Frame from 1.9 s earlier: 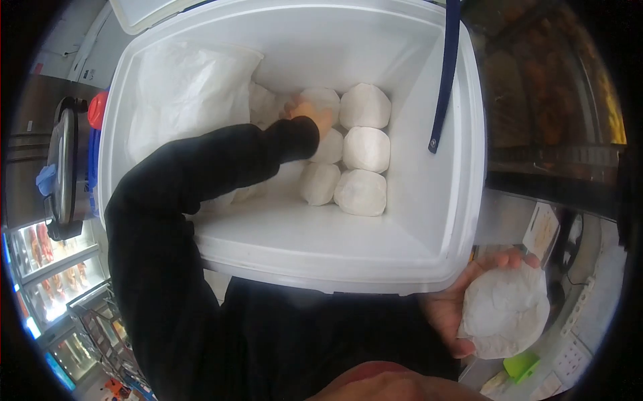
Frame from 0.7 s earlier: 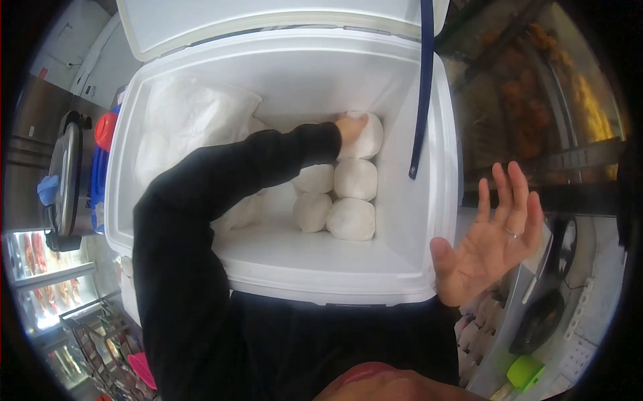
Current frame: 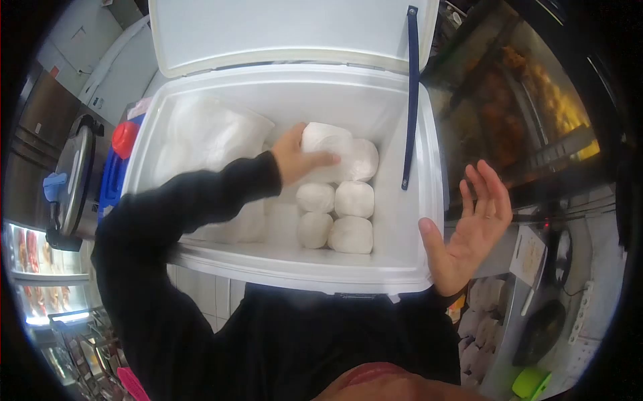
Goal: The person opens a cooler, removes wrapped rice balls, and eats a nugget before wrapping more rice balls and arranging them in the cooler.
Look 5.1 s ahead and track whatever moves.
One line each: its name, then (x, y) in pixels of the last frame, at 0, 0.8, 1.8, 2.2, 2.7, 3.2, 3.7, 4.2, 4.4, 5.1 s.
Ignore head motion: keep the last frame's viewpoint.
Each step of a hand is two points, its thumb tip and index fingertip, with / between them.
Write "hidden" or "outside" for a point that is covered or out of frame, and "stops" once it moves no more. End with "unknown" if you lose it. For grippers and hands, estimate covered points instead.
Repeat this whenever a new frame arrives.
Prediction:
paper-wrapped rice ball: (328, 150) outside (214, 232) (218, 248) (216, 253) (185, 327) (176, 328) (180, 251) (200, 189) (321, 163)
left hand: (337, 158)/(327, 131) outside/(183, 351) (214, 257)/(231, 185) (213, 252)/(244, 208) (202, 270)/(237, 211) (137, 369)/(158, 275) (125, 366)/(133, 263) (142, 272)/(180, 181) (167, 170)/(215, 138) (314, 165)/(324, 144)
right hand: (423, 220)/(492, 174) outside (243, 244)/(248, 224) (259, 228)/(259, 225) (251, 240)/(261, 243) (178, 359)/(181, 369) (160, 359)/(147, 360) (169, 291)/(181, 283) (232, 303)/(243, 272) (328, 293)/(354, 268)

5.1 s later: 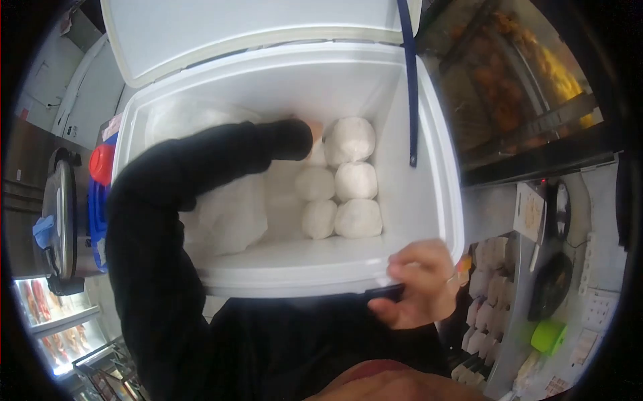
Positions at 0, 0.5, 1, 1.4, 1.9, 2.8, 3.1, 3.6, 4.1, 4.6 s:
paper-wrapped rice ball: hidden hidden hidden hidden hidden (149, 287) (129, 284) (126, 284) (126, 299) (245, 192)
left hand: (308, 152)/(314, 128) (314, 154)/(322, 132) (321, 145)/(320, 126) (314, 150)/(315, 134) (125, 191)/(131, 147) (148, 278)/(158, 294) (130, 277)/(131, 293) (121, 275)/(125, 276) (120, 311)/(119, 303) (244, 302)/(287, 278)
right hand: (364, 298)/(390, 269) (371, 315)/(397, 289) (387, 330)/(413, 306) (394, 330)/(418, 308) (395, 308)/(407, 261) (326, 267)/(328, 236) (323, 265)/(330, 230) (323, 262)/(327, 229) (501, 302)/(521, 280) (534, 254)/(541, 243)

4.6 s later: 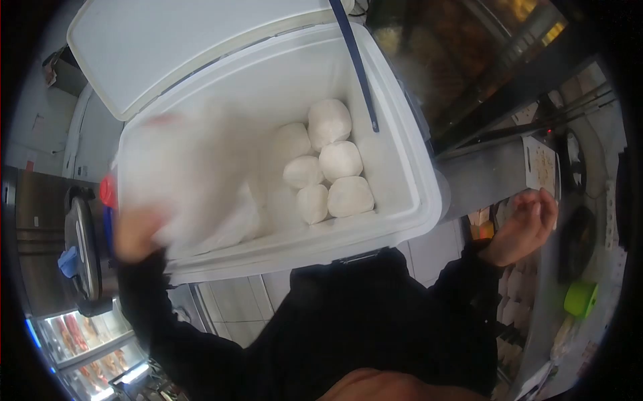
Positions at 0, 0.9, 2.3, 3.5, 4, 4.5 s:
paper-wrapped rice ball: (186, 180) (338, 149) (346, 188) stops
paper-wrapped rice ball: hidden hidden hidden (157, 315) (155, 308) (88, 299)
paper-wrapped rice ball: hidden hidden hidden (164, 309) (164, 304) (96, 310)
left hand: (200, 272)/(240, 251) (337, 147)/(332, 136) (161, 282)/(174, 245) (153, 309)/(160, 319) (157, 307)/(157, 313) (102, 298)/(93, 287)
right hand: (536, 204)/(542, 190) (519, 184)/(517, 173) (497, 205)/(499, 174) (373, 185)/(364, 160) (406, 165)/(405, 138) (376, 212)/(373, 186)

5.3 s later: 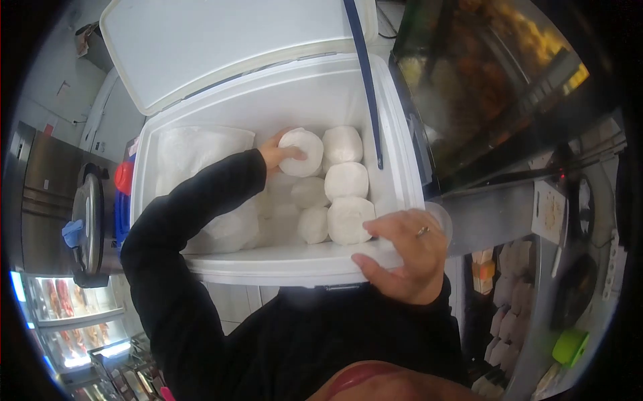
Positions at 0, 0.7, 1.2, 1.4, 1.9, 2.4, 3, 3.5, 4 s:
paper-wrapped rice ball: (300, 152) (292, 154) (311, 191) stops
paper-wrapped rice ball: (178, 224) (304, 158) stops
paper-wrapped rice ball: hidden hidden hidden hidden hidden (160, 318) (71, 263) (300, 228) (316, 225)
left hand: (303, 157)/(304, 133) (292, 157)/(298, 145) (294, 182)/(286, 175) (286, 181)/(283, 165) (137, 324)/(132, 323) (150, 300)/(147, 304) (72, 271)/(66, 241) (299, 217)/(292, 207) (320, 211)/(303, 215)
right hand: (362, 252)/(374, 227) (360, 262)/(375, 231) (362, 255)/(377, 228) (362, 259)/(376, 228) (372, 288)/(365, 254) (355, 280)/(357, 253) (368, 276)/(373, 250) (362, 274)/(368, 238) (365, 259)/(373, 227)

